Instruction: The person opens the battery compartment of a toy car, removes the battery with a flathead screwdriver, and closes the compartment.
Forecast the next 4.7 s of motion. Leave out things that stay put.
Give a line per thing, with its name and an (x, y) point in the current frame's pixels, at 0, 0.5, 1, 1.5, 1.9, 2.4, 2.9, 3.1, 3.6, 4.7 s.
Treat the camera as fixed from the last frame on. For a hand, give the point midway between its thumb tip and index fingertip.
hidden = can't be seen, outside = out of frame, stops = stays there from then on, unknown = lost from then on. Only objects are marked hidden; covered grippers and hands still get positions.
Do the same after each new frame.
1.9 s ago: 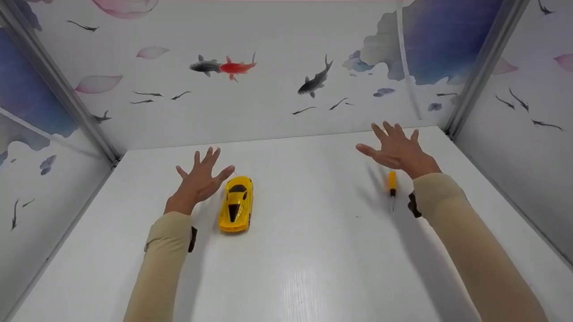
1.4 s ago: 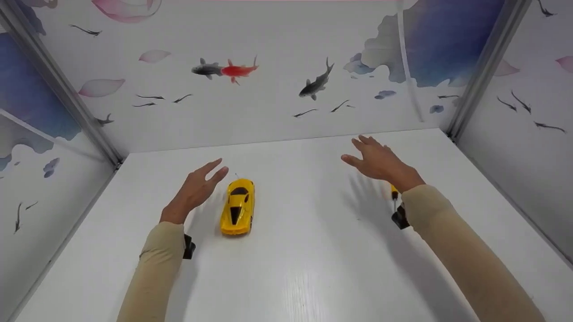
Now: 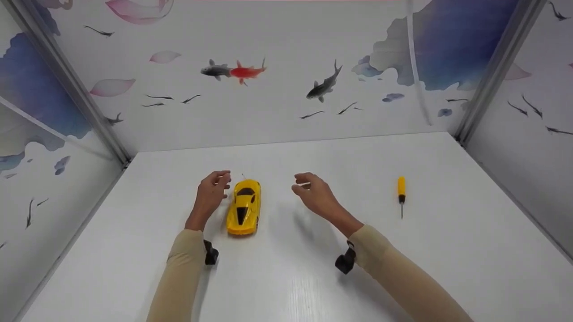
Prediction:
yellow toy car: (244, 207) (244, 207) (244, 207) (245, 208) (246, 210) (254, 199) (267, 191) (272, 188) (286, 179) (306, 178)
left hand: (235, 174) (235, 179) (246, 181) (248, 183) (248, 186) (252, 176) (260, 169) (264, 165) (272, 160) (281, 173)
right hand: (298, 182) (276, 202) (264, 215) (259, 222) (255, 224) (267, 209) (281, 200) (288, 196) (306, 185) (334, 179)

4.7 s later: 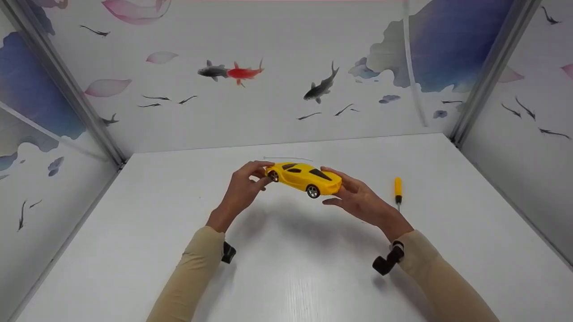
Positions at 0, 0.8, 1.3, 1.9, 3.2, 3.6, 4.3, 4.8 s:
yellow toy car: (304, 179) (310, 178) (317, 178) (326, 178) (327, 175) (322, 174) stops
left hand: (279, 174) (283, 179) (292, 183) (300, 181) (298, 179) (292, 176) stops
right hand: (332, 180) (345, 179) (354, 175) (357, 176) (357, 172) (353, 166) (356, 163) (357, 163)

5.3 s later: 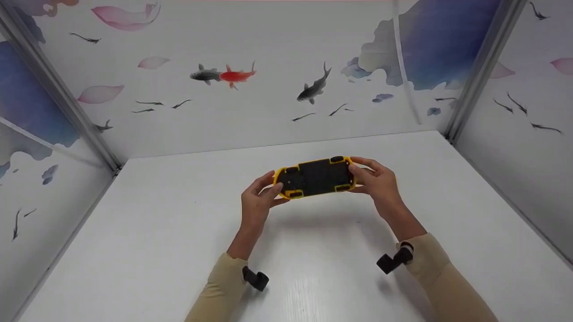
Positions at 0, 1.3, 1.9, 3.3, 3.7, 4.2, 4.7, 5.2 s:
yellow toy car: (315, 177) (314, 180) (310, 182) (307, 179) (305, 180) (308, 186) (313, 191) (312, 194)
black battery cover: (317, 177) (316, 177) (312, 179) (309, 177) (307, 179) (309, 186) (313, 191) (312, 194)
left hand: (284, 178) (280, 178) (284, 178) (289, 175) (290, 179) (291, 183) (297, 182) (297, 183)
right hand: (353, 163) (351, 167) (344, 173) (334, 183) (330, 184) (329, 183) (329, 185) (328, 190)

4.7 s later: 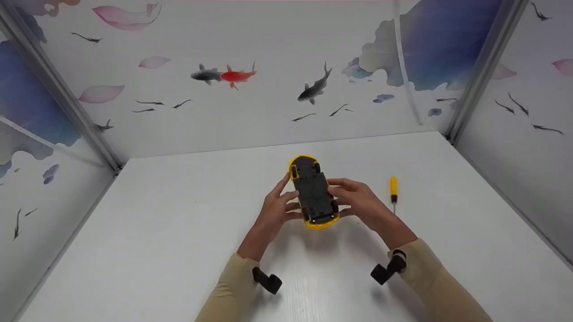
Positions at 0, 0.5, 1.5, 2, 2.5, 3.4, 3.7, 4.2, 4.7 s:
yellow toy car: (313, 191) (312, 194) (310, 200) (309, 207) (310, 211) stops
black battery cover: (313, 191) (312, 194) (310, 200) (309, 208) (309, 212) (309, 212) (309, 213) (308, 208) (309, 207)
left hand: (297, 182) (297, 183) (297, 189) (297, 197) (298, 200) stops
right hand: (329, 185) (328, 190) (322, 186) (319, 194) (318, 200) (318, 202) (318, 201) (320, 197) (321, 194)

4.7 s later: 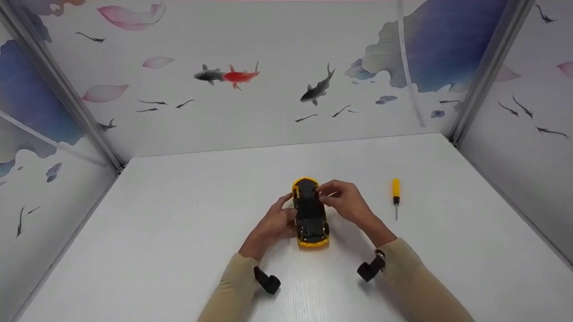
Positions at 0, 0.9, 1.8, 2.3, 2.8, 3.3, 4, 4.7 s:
black battery cover: (311, 207) (327, 188) (348, 188) (354, 195) stops
right hand: (323, 195) (341, 179) (363, 184) (370, 189) (372, 184) (384, 175) (396, 174) (399, 185)

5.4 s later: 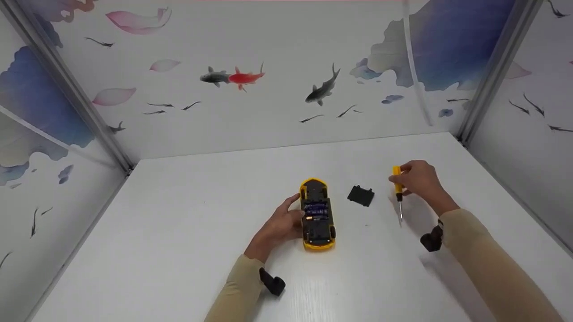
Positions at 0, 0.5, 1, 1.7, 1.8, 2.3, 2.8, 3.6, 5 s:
yellow-handled screwdriver: (398, 189) (384, 179) (377, 178) (355, 179) (353, 180) (346, 184) (342, 187) (333, 189) (333, 188)
right hand: (398, 175) (383, 165) (382, 163) (366, 167) (364, 169) (357, 174) (354, 177) (342, 184) (348, 183)

